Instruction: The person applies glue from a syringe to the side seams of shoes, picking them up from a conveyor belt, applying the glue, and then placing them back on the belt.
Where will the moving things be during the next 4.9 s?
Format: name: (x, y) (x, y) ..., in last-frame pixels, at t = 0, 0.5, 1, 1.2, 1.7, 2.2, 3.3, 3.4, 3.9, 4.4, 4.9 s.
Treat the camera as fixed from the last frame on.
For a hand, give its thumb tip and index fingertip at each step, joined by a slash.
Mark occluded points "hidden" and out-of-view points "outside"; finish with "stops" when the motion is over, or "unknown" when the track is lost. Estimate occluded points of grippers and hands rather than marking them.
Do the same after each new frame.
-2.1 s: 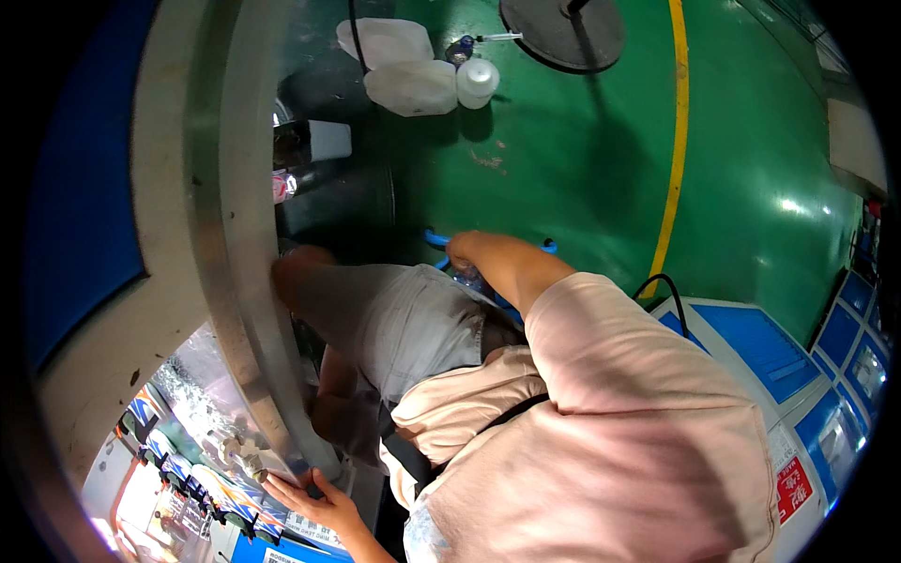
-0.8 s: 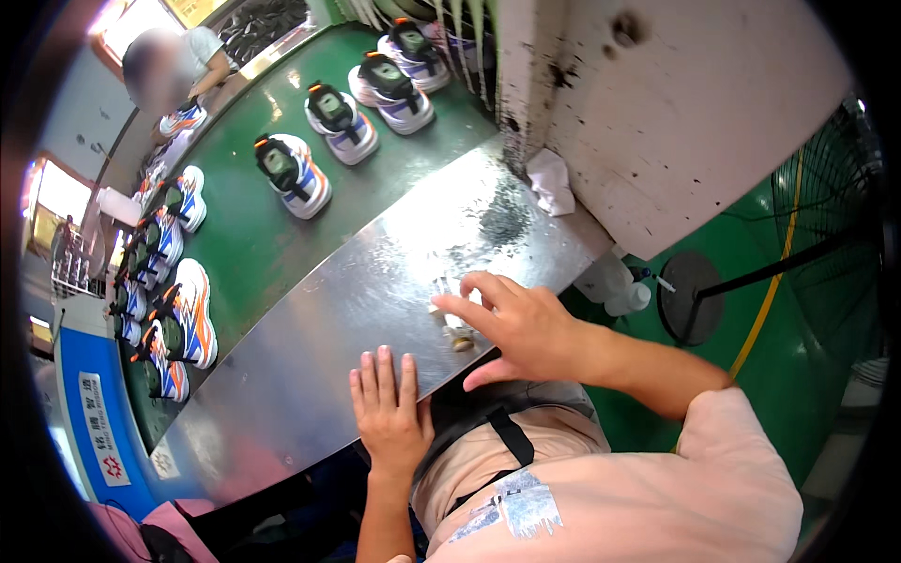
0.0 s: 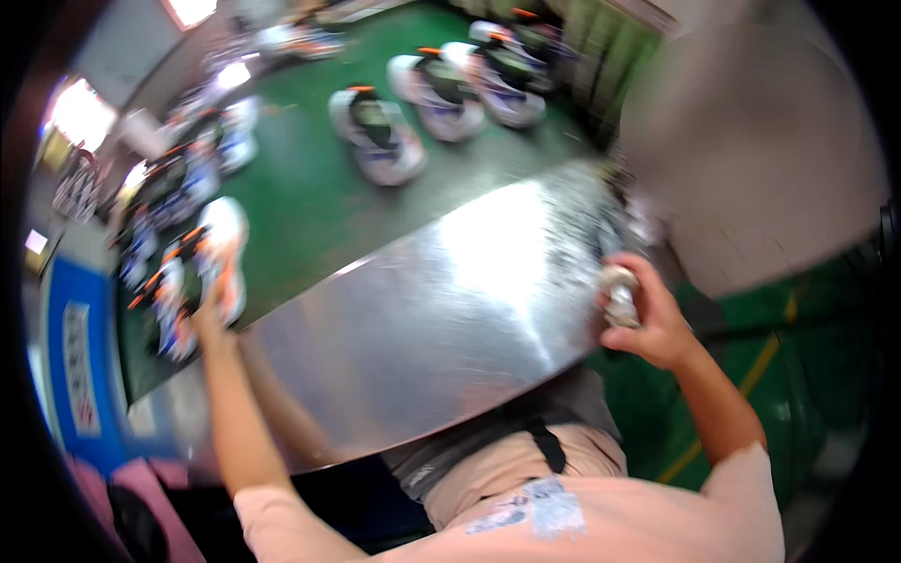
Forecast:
glue syringe with taped grips: (617, 281) (612, 294) (638, 245) (571, 226) (445, 236) (454, 272) (431, 354) (431, 357) (515, 319) (465, 181) (501, 139)
white, orange and blue sneaker: (218, 260) (261, 371) (326, 350) (326, 334) (389, 381) (525, 347) (376, 382) (369, 379) (365, 340) (422, 186) (448, 171)
left hand: (223, 272)/(209, 266) (314, 397)/(258, 390) (304, 380)/(294, 302) (371, 419)/(365, 378) (485, 434)/(488, 414) (630, 384)/(619, 357) (470, 442)/(471, 424) (461, 442)/(463, 425) (423, 437)/(408, 414) (376, 400)/(343, 322) (349, 321)/(319, 268)
right hand: (605, 342)/(606, 265) (605, 338)/(606, 272) (670, 224)/(608, 217) (605, 235)/(577, 219) (567, 70)/(410, 218) (460, 56)/(393, 286) (629, 239)/(494, 340) (629, 252)/(498, 344) (707, 248)/(557, 332) (645, 270)/(503, 336) (627, 256)/(480, 304)

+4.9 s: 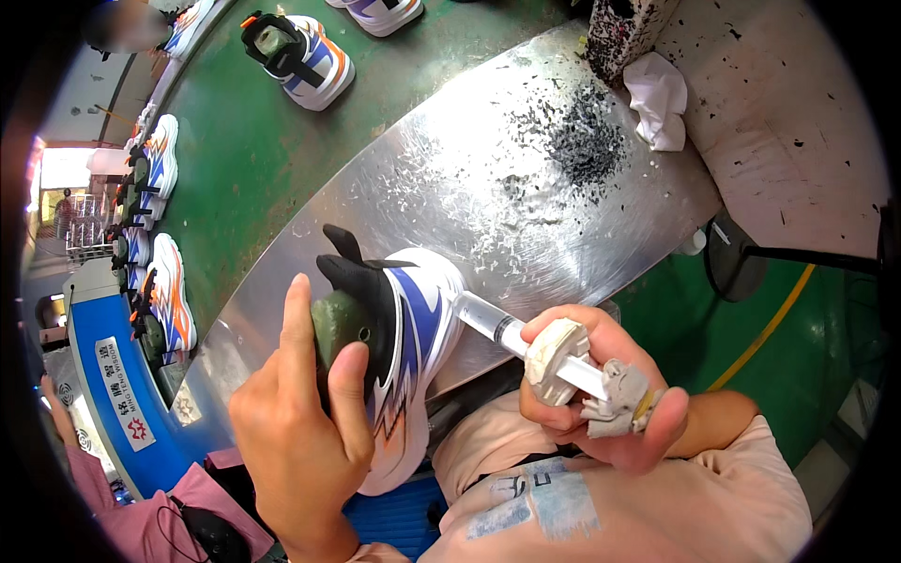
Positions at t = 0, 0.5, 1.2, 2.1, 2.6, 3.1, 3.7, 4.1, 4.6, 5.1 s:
glue syringe with taped grips: (542, 355) (482, 452) (414, 293) (638, 450) (568, 403) (555, 437) (536, 432) (631, 224) (647, 245) (655, 224)
white, orange and blue sneaker: (394, 352) (391, 399) (448, 373) (457, 405) (363, 405) (369, 399) (319, 376) (235, 169) (298, 89) (298, 89)
white, orange and blue sneaker: (166, 298) (166, 298) (166, 298) (166, 298) (166, 298) (166, 298) (166, 298) (166, 298) (166, 298) (223, 257)
left hand: (350, 351)/(305, 285) (332, 316)/(309, 288) (427, 416)/(419, 411) (436, 483)/(421, 494) (360, 448)/(304, 447) (370, 450)/(273, 406) (300, 397)/(265, 322) (225, 155)/(211, 154) (292, 118)/(271, 110) (220, 269)/(202, 292)
right hand: (724, 388)/(518, 316) outside/(482, 411) (445, 142)/(399, 286) unknown

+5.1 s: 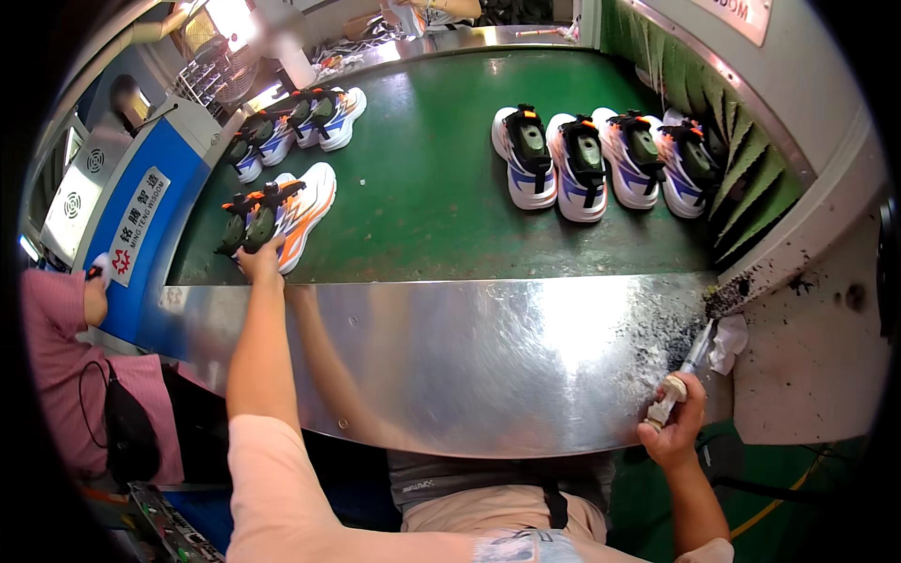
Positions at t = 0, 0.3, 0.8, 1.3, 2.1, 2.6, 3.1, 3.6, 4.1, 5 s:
glue syringe with taped grips: (680, 380) (640, 398) (721, 362) (706, 389) (469, 321) (497, 358) (595, 435) (635, 471) (632, 455) (602, 474)
white, orange and blue sneaker: (296, 218) (293, 242) (418, 341) (464, 402) (543, 416) (523, 425) (466, 410) (448, 415) (461, 402) (496, 422)
left hand: (280, 226)/(244, 230) (280, 251)/(250, 242) (389, 428)/(345, 348) (481, 466)/(498, 446) (618, 510)/(629, 488) (597, 523)/(609, 502) (522, 510)/(535, 496) (448, 485)/(460, 469) (433, 459)/(450, 384) (496, 356)/(468, 311)
right hand: (639, 429)/(679, 370) (619, 415)/(657, 354) (772, 361)/(721, 348) (731, 407)/(711, 365) (552, 110)/(436, 307) (635, 111)/(488, 310) (809, 419)/(595, 418) (794, 460)/(624, 459) (760, 447)/(606, 441) (675, 555)/(576, 447)

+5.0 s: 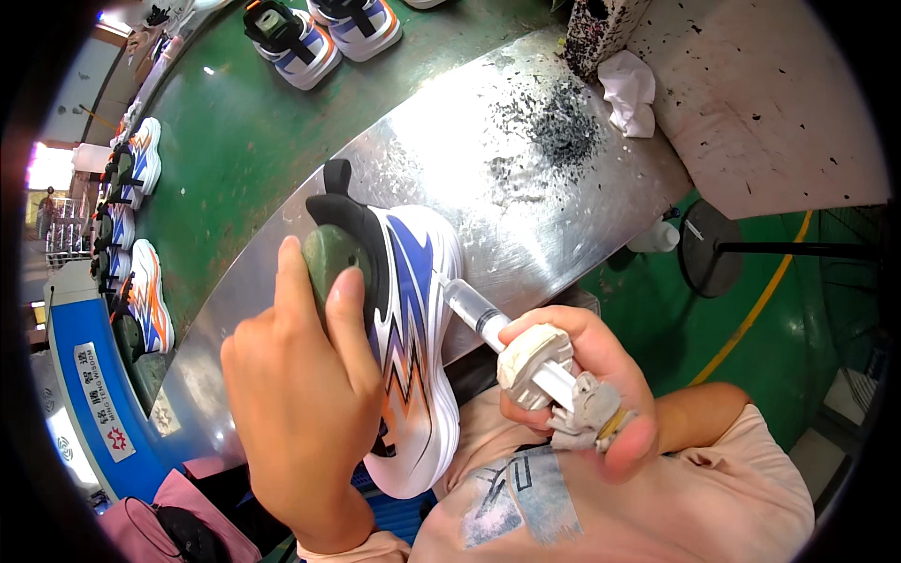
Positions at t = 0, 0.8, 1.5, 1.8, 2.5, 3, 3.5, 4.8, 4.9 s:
glue syringe with taped grips: (524, 355) (499, 179) (491, 408) (600, 386) (579, 369) (532, 425) (482, 428) (399, 204) (381, 203)
white, orange and blue sneaker: (401, 338) (410, 321) (426, 400) (414, 408) (349, 401) (341, 375) (296, 338) stops
left hand: (347, 280)/(306, 253) (447, 362)/(424, 289) (490, 465)/(461, 499) (464, 482)/(401, 521) (337, 442)/(269, 466) (321, 436)/(221, 403) (252, 381)/(207, 299) (253, 375)/(215, 356) (257, 376)/(216, 358)
right hand: (666, 447)/(498, 321) (564, 101)/(488, 166) unknown

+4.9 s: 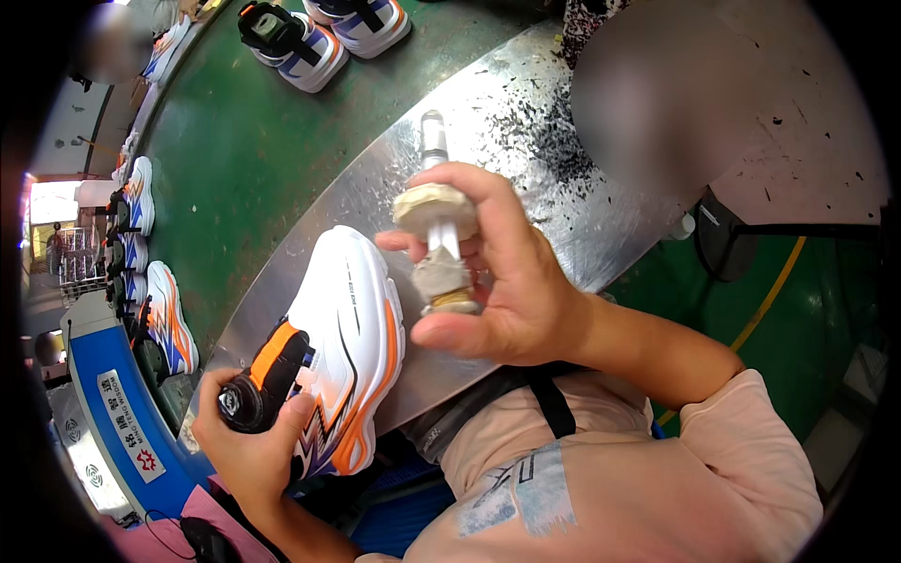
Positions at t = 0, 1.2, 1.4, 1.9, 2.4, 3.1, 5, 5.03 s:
glue syringe with taped grips: (438, 211) (438, 281) (556, 254) (417, 235) (407, 257) (415, 232) (555, 297) (558, 296)
white, orange and blue sneaker: (329, 358) (362, 394) (363, 400) (359, 432) (354, 449) (292, 397) (299, 238) (299, 238)
white, orange and blue sneaker: (165, 321) (165, 321) (165, 321) (165, 321) (165, 321) (165, 321) (265, 356) (269, 360)
left hand: (296, 400)/(250, 382) (344, 460)/(289, 446) (340, 454)/(289, 439) (337, 464)/(274, 447) (333, 462)/(280, 446) (255, 378)/(231, 356) (350, 428)/(290, 421) (354, 436)/(295, 429)
right hand: (415, 347)/(421, 169) (432, 426)/(425, 252) (506, 417)/(535, 188) (380, 315)/(393, 197) (370, 315)/(390, 204) (391, 300)/(414, 190) (517, 361)/(545, 287) (519, 360)/(547, 287)

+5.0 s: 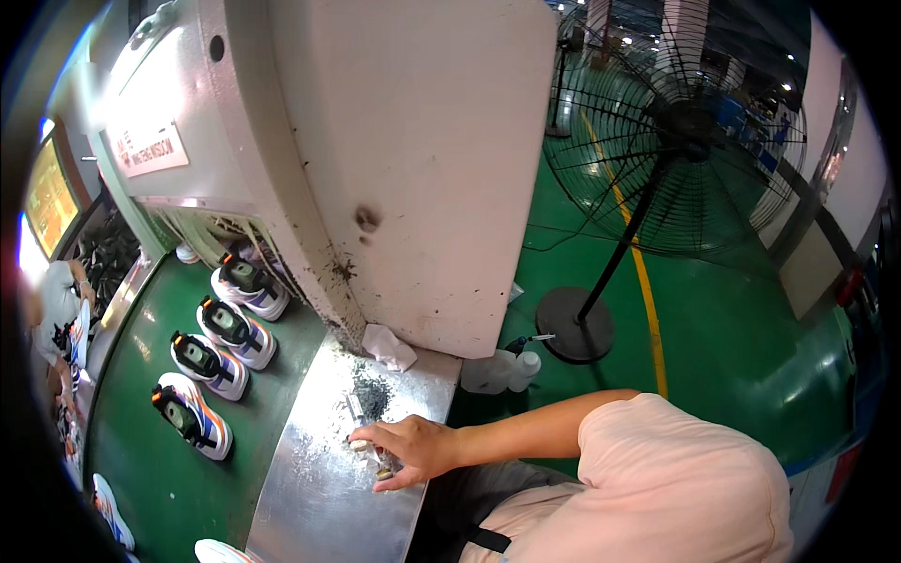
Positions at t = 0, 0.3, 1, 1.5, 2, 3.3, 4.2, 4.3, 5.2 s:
glue syringe with taped grips: (366, 434) (375, 430) (454, 358) (386, 453) outside (438, 532) (470, 502) (454, 505) (451, 547)
white, orange and blue sneaker: (225, 553) (299, 548) outside outside outside outside outside outside outside
left hand: outside outside outside (528, 555)/(513, 546) (542, 533)/(519, 516) outside outside outside outside
right hand: (379, 486)/(355, 432) (377, 464)/(360, 417) (474, 366)/(445, 353) (474, 350)/(366, 433) (135, 508)/outside (475, 478)/(430, 519) (515, 396)/(467, 505) (500, 408)/(447, 509) (548, 531)/(433, 541)

